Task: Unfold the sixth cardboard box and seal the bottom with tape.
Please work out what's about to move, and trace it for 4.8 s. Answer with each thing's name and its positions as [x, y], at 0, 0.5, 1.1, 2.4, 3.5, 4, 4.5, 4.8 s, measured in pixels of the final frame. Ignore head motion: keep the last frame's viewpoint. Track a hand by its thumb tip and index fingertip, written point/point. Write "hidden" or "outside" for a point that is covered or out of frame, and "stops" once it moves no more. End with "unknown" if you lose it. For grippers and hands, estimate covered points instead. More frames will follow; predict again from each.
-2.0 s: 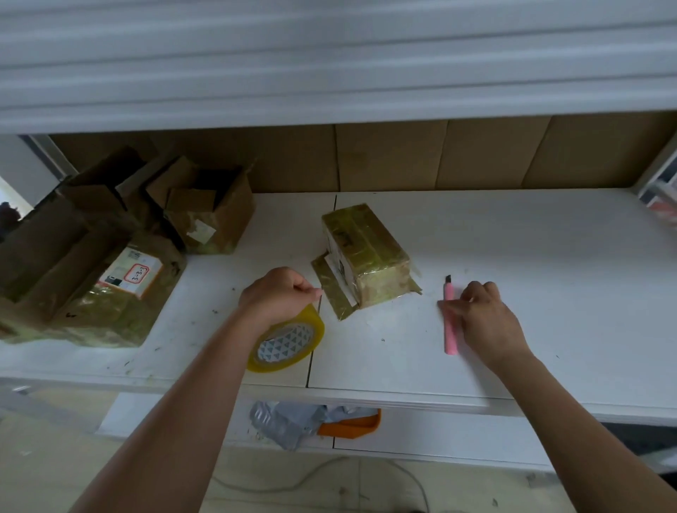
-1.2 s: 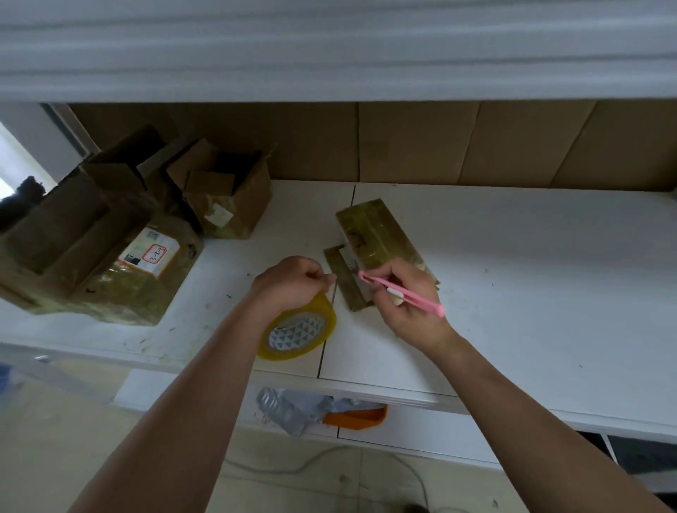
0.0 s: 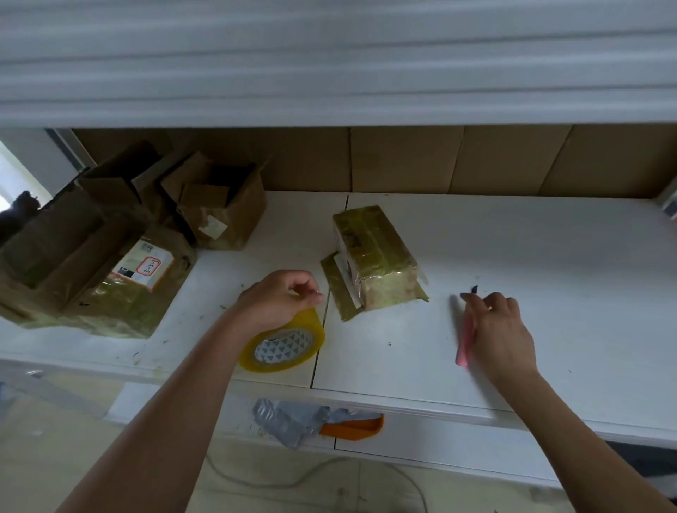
yellow packing tape roll: [281, 342] [278, 345] [273, 332] [249, 318] stops
left hand: [324, 292]/[319, 300] [318, 296]/[318, 302] [260, 313]/[260, 284] [334, 262]/[335, 265] [360, 285]/[358, 292] [369, 277]/[376, 263] [378, 294]/[371, 272] [378, 293]/[375, 269]
right hand: [480, 336]/[471, 298] [305, 311]/[324, 297] [325, 300]/[320, 305] [415, 258]/[404, 251] [399, 274]/[399, 268] [406, 278]/[400, 267] [388, 298]/[396, 275] [394, 291]/[395, 273]

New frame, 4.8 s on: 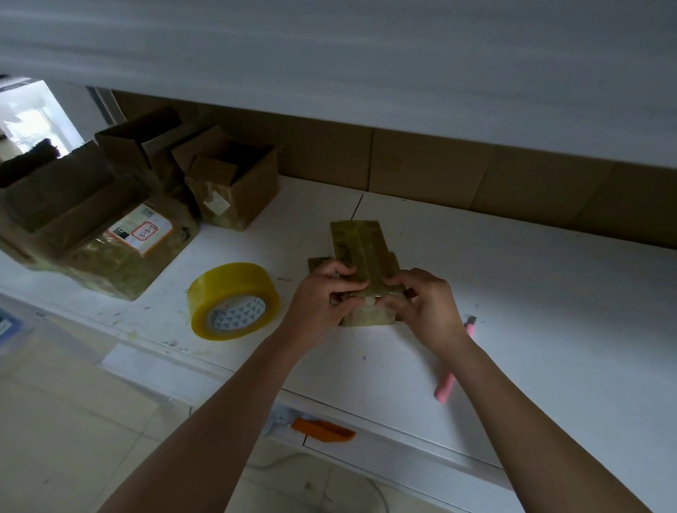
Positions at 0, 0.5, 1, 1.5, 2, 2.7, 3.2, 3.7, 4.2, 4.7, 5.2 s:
small taped cardboard box: [362, 270] [363, 269] [364, 270] [364, 272] [363, 272] [362, 271] [361, 272] [361, 271] [361, 273] [364, 272] [392, 276]
left hand: [361, 302]/[364, 276] [362, 304]/[364, 288] [361, 302]/[365, 283] [329, 302]/[363, 282] [350, 308]/[361, 276] [360, 304]/[362, 277] [350, 311]/[360, 279] [347, 312]/[365, 282] [331, 292]/[358, 277] [358, 282]/[357, 233] [353, 269]/[338, 226]
right hand: [379, 302]/[384, 284] [376, 294]/[379, 286] [378, 297]/[381, 285] [419, 310]/[385, 285] [391, 307]/[384, 281] [390, 296]/[386, 279] [391, 299]/[384, 279] [387, 307]/[385, 284] [386, 303]/[384, 282] [423, 283]/[408, 246] [428, 289]/[441, 258]

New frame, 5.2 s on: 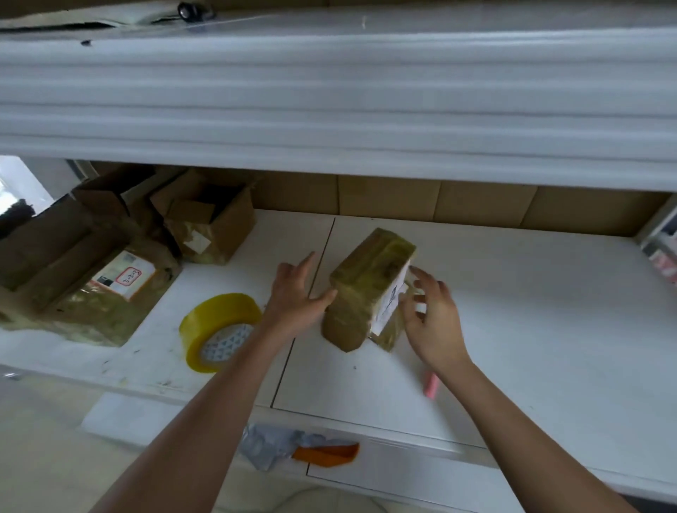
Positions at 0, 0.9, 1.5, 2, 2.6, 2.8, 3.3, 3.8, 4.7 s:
small taped cardboard box: [370, 288] [363, 315] [362, 314] [361, 315] [360, 315] [360, 313] [363, 303] stops
yellow packing tape roll: [221, 332] [221, 332] [221, 332] [221, 332] [221, 332] [221, 332] [227, 331] [202, 344] [186, 325]
left hand: [334, 287]/[316, 249] [350, 329]/[351, 302] [337, 317]/[351, 303] [347, 323]/[352, 301] [342, 325]/[358, 306] [341, 321]/[347, 298] [240, 306]/[237, 280] [200, 321]/[206, 299] [163, 296]/[174, 301]
right hand: [403, 295]/[410, 266] [388, 330]/[379, 303] [391, 319]/[374, 305] [379, 325]/[374, 302] [390, 327]/[372, 303] [393, 327]/[374, 302] [304, 321]/[280, 304] [260, 330]/[245, 328] [257, 292]/[248, 277]

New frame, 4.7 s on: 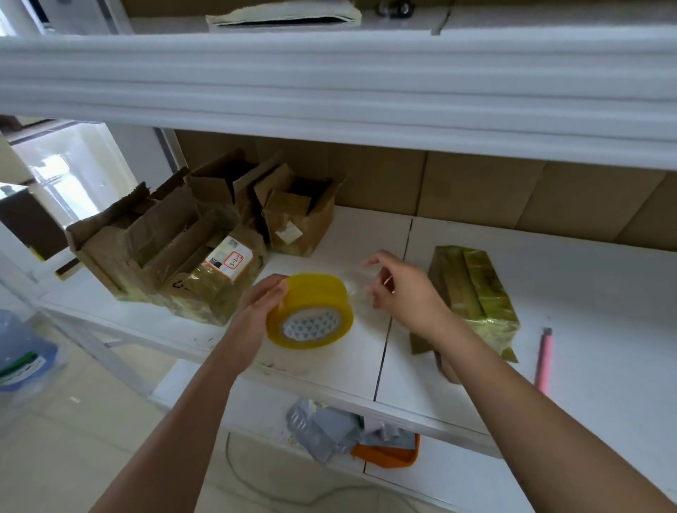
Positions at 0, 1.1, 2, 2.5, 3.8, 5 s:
yellow packing tape roll: [309, 311] [388, 326] [389, 328] [391, 327] [376, 352] [371, 351]
pink utility knife: [544, 363] [544, 363] [544, 363] hidden [559, 372] [494, 340]
left hand: [291, 281]/[298, 287] [431, 296]/[404, 299] [442, 316]/[418, 311] [443, 315]/[421, 315] [419, 309]/[415, 322] [405, 301]/[405, 321]
right hand: [372, 286]/[364, 271] [537, 313]/[537, 314] [508, 338]/[515, 326] [499, 322]/[492, 308] [574, 381]/[568, 369] [463, 328]/[455, 338]

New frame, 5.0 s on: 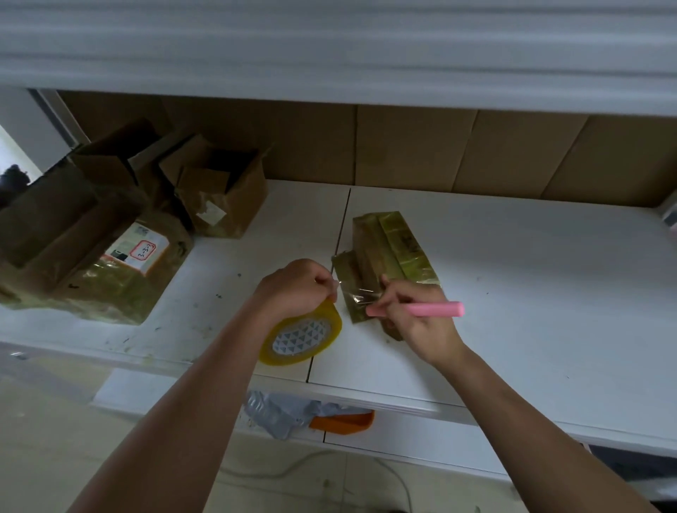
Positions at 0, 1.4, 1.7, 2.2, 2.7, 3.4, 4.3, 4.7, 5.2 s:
yellow packing tape roll: [299, 332] [299, 333] [295, 329] [294, 336] [291, 339] [258, 323] [235, 314] [239, 312] [260, 299]
pink utility knife: [415, 309] [405, 295] [420, 290] [482, 298] [472, 326] stops
left hand: [333, 277]/[333, 298] [335, 279]/[334, 297] [322, 271]/[326, 289] [325, 277]/[331, 292] [323, 282]/[333, 291] [260, 309]/[252, 269] [278, 274]/[283, 275] [289, 256]/[291, 262] [374, 274]/[378, 290]
right hand: [386, 299]/[379, 311] [383, 280]/[386, 296] [395, 279]/[402, 303] [489, 300]/[479, 277] [327, 301]/[335, 305] [308, 285]/[307, 302] [296, 306]/[318, 271] [344, 313]/[347, 304] [430, 271]/[419, 261]

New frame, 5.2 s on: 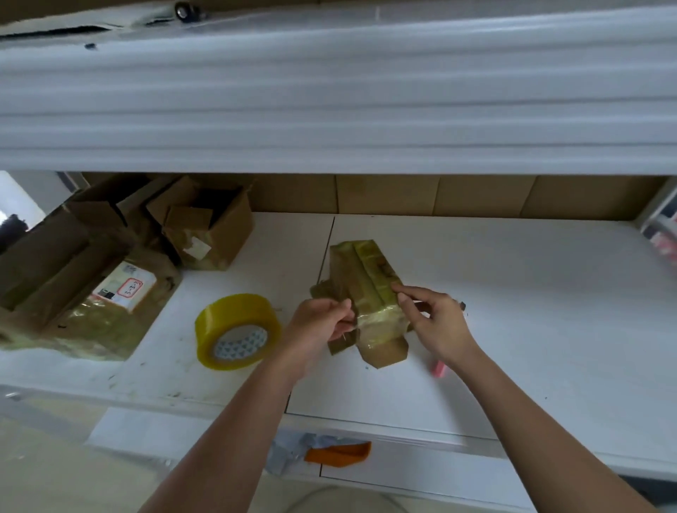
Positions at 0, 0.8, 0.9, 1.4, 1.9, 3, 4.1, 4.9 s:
left hand: [347, 302]/[352, 317] [347, 321]/[332, 314] [347, 329]/[348, 324] [370, 320]/[359, 316] [363, 318]/[355, 330] [319, 322]/[332, 328] [345, 326]/[346, 309] [353, 321]/[353, 301]
right hand: [401, 297]/[391, 286] [395, 300]/[391, 289] [396, 300]/[390, 289] [400, 302]/[390, 292] [388, 316]/[390, 291] [410, 325]/[389, 301] [388, 328]/[385, 295] [386, 318]/[380, 291]

